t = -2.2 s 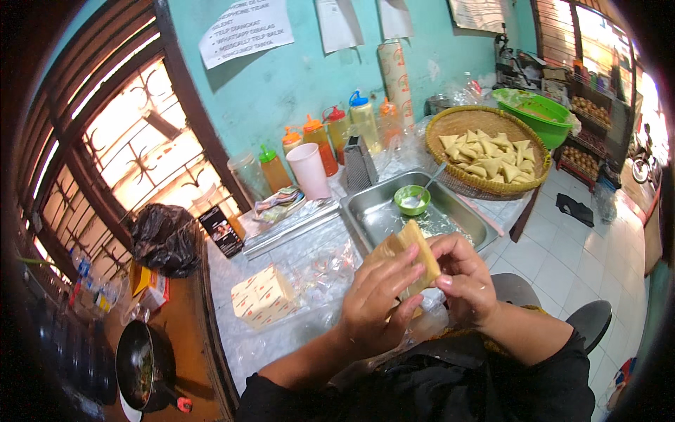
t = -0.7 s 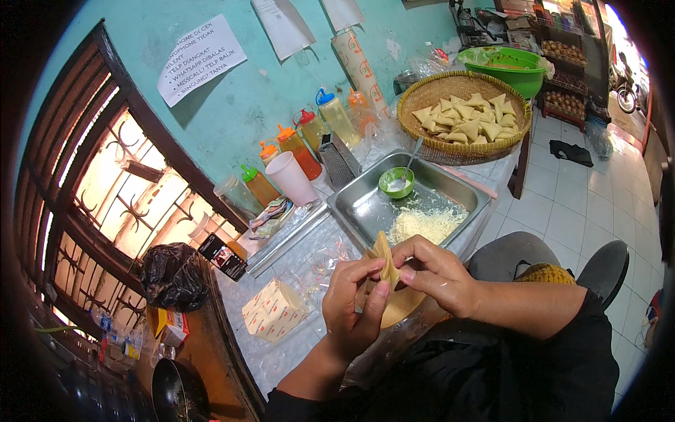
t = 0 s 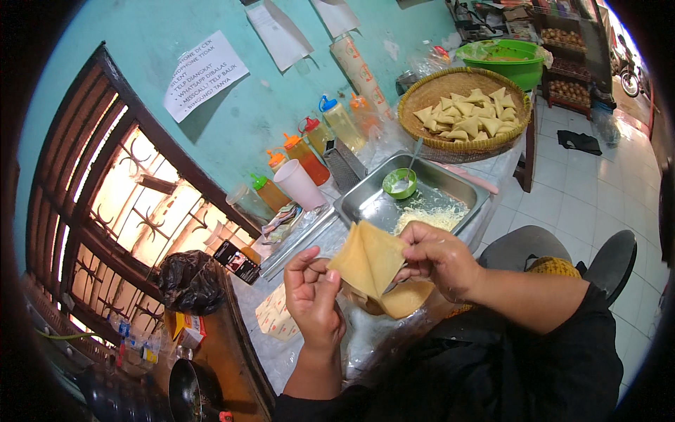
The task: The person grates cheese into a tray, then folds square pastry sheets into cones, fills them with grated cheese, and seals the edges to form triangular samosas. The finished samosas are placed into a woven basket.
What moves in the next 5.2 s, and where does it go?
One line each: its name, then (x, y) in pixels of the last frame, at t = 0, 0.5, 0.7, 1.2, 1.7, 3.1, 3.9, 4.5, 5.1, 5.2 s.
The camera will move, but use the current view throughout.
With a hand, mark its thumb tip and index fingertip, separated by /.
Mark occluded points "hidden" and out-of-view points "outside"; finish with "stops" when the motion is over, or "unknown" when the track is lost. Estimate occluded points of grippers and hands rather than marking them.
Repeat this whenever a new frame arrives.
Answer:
long yellow pastry strip: (382, 256) (410, 216) (419, 214) (453, 158) (390, 313) (391, 315) (416, 220) (499, 152) (420, 233) (436, 235)
long yellow pastry strip: (351, 264) (331, 293) (332, 314) (337, 341) (337, 341) (337, 341) (337, 341) hidden hidden hidden
long yellow pastry strip: hidden hidden hidden hidden hidden hidden (317, 300) (321, 339) stops
left hand: (333, 272)/(313, 249) (266, 319)/(256, 309) (266, 338)/(257, 331) (276, 355)/(255, 347) (406, 342)/(384, 308) (385, 320)/(380, 314) (281, 322)/(282, 307) (275, 356)/(268, 350) (426, 279)/(412, 254) (433, 280)/(435, 264)
right hand: (407, 249)/(399, 249) (452, 177)/(439, 177) (466, 156)/(447, 155) (495, 153)/(468, 149) (396, 296)/(388, 295) (394, 321)/(398, 312) (480, 159)/(464, 160) (520, 124)/(507, 123) (465, 180)/(442, 179) (475, 165)/(460, 168)

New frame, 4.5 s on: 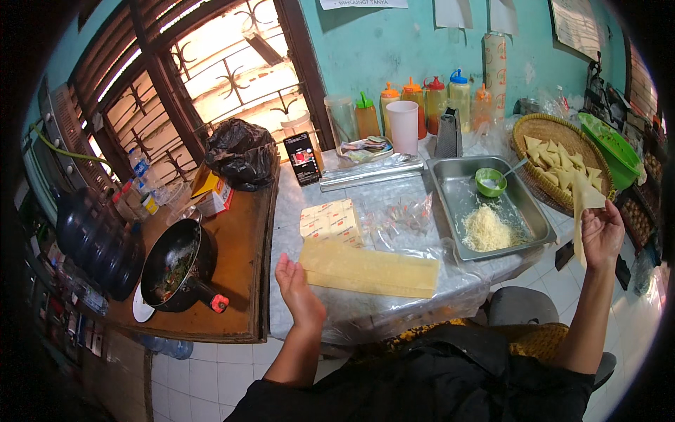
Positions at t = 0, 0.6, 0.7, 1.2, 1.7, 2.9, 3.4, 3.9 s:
long yellow pastry strip: (582, 211) (514, 226) (521, 237) (533, 235) (474, 265) (499, 270) (487, 286) (459, 280)
left hand: (294, 265)/(287, 255) (487, 269)/(485, 242) (488, 274)/(494, 263) (474, 282)/(478, 272) (447, 252)/(451, 224) (485, 284)/(491, 251) (459, 250)/(479, 237) (442, 239)/(472, 233)
right hand: (608, 203)/(600, 195) (574, 207)/(560, 195) (582, 202)/(573, 197) (608, 201)/(600, 196) (502, 263)/(485, 269) (507, 264)/(502, 245) (503, 270)/(502, 259) (467, 311)/(469, 295)

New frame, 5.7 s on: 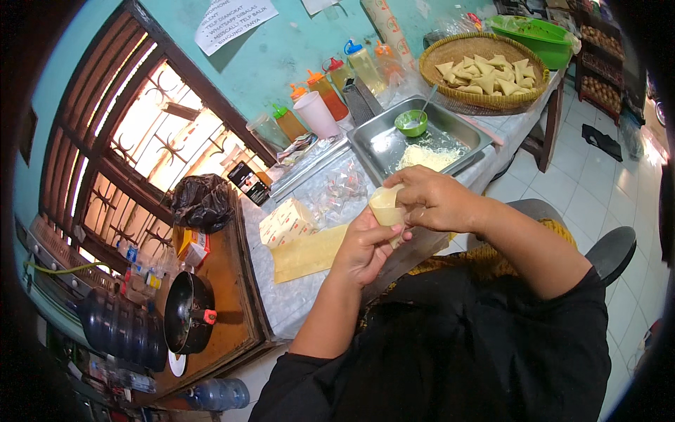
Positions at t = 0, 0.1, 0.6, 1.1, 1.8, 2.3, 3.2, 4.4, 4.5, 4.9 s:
long yellow pastry strip: (386, 208) (389, 211) (382, 215) (390, 210) (400, 218) (352, 134) (412, 155) (412, 162) (411, 161) (405, 164)
left hand: (399, 227)/(398, 197) (398, 230)/(399, 199) (397, 237)/(397, 212) (408, 233)/(406, 204) (417, 247)/(416, 208) (371, 148)/(359, 126) (421, 167)/(406, 148) (420, 176)/(412, 147) stops
right hand: (411, 219)/(407, 209) (412, 220)/(407, 213) (408, 231)/(402, 221) (414, 226)/(410, 217) (423, 240)/(416, 227) (463, 129)/(453, 125) (465, 182)/(457, 175) (414, 136)/(397, 133) (414, 136)/(393, 135) (408, 146)/(398, 141)

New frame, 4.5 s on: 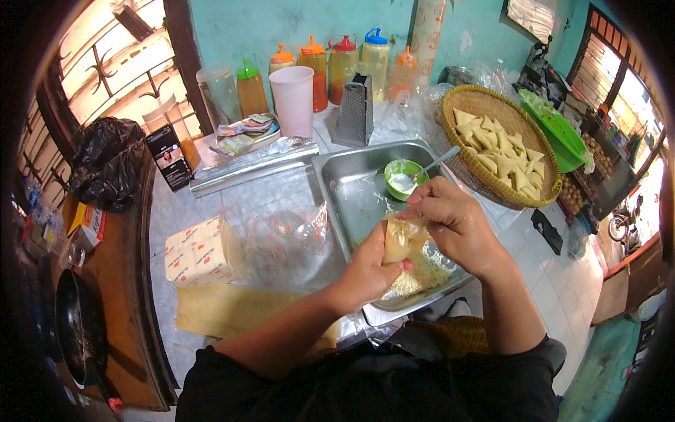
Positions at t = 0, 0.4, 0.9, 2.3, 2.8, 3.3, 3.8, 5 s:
long yellow pastry strip: (401, 242) (394, 245) (391, 233) (403, 236) (406, 243) (404, 245) (415, 237) (414, 235)
left hand: (406, 265)/(407, 220) (404, 267)/(405, 218) (395, 247)/(398, 227) (404, 265)/(402, 220) (406, 271)/(409, 227) (417, 267)/(415, 227) (423, 256)/(420, 230) (419, 260)/(418, 224)
right hand: (432, 228)/(409, 216) (418, 238)/(410, 226) (447, 225)/(443, 219) (453, 240)/(445, 235) (438, 240)/(426, 222) (426, 255)/(416, 239) (458, 234)/(451, 228) (441, 290)/(423, 291)

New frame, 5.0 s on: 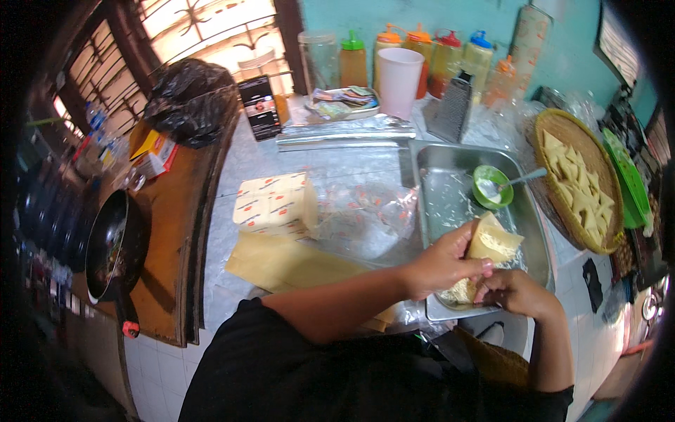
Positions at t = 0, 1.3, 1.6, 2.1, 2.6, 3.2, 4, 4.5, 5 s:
long yellow pastry strip: (493, 242) (468, 245) (462, 248) (476, 249) (477, 244) (477, 245) (476, 244) (485, 241) (487, 251)
left hand: (491, 267)/(498, 232) (471, 272)/(476, 241) (471, 268)/(475, 248) (479, 256)/(476, 248) (481, 253)/(479, 245) (482, 257)/(479, 245) (480, 253)/(477, 245) (483, 251)/(481, 242) (486, 270)/(494, 250)
right hand: (496, 305)/(480, 300) (510, 238)/(503, 221) (497, 252)/(486, 231) (513, 253)/(507, 244) (504, 268)/(504, 258) (499, 268)/(500, 256) (522, 273)/(520, 266) outside (521, 256)/(511, 236)

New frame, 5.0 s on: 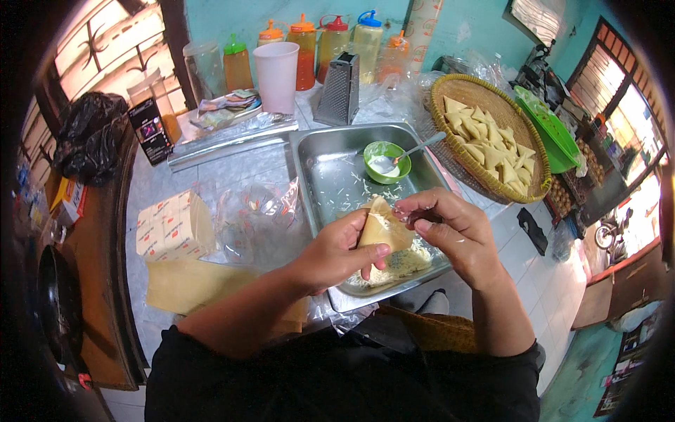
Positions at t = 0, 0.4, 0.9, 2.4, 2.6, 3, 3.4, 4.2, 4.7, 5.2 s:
long yellow pastry strip: (384, 229) (381, 228) (389, 223) (466, 203) (464, 203) (463, 204) (463, 215) (455, 223) (455, 225) (450, 215)
left hand: (387, 248)/(393, 226) (392, 242)/(399, 226) (392, 235)/(397, 224) (458, 218)/(446, 214) (461, 210)/(450, 215) (455, 204)/(457, 202) (442, 194)/(458, 201) (420, 187)/(442, 201) (422, 181)/(444, 196) (407, 169)/(425, 194)
right hand: (419, 227)/(403, 208) (408, 239)/(394, 215) (428, 232)/(420, 224) (479, 229)/(460, 197) (475, 223)/(460, 194) (470, 216)/(459, 187) (470, 217)/(459, 192) (437, 236)/(436, 201) (434, 247)/(432, 209) (437, 226)/(435, 201)

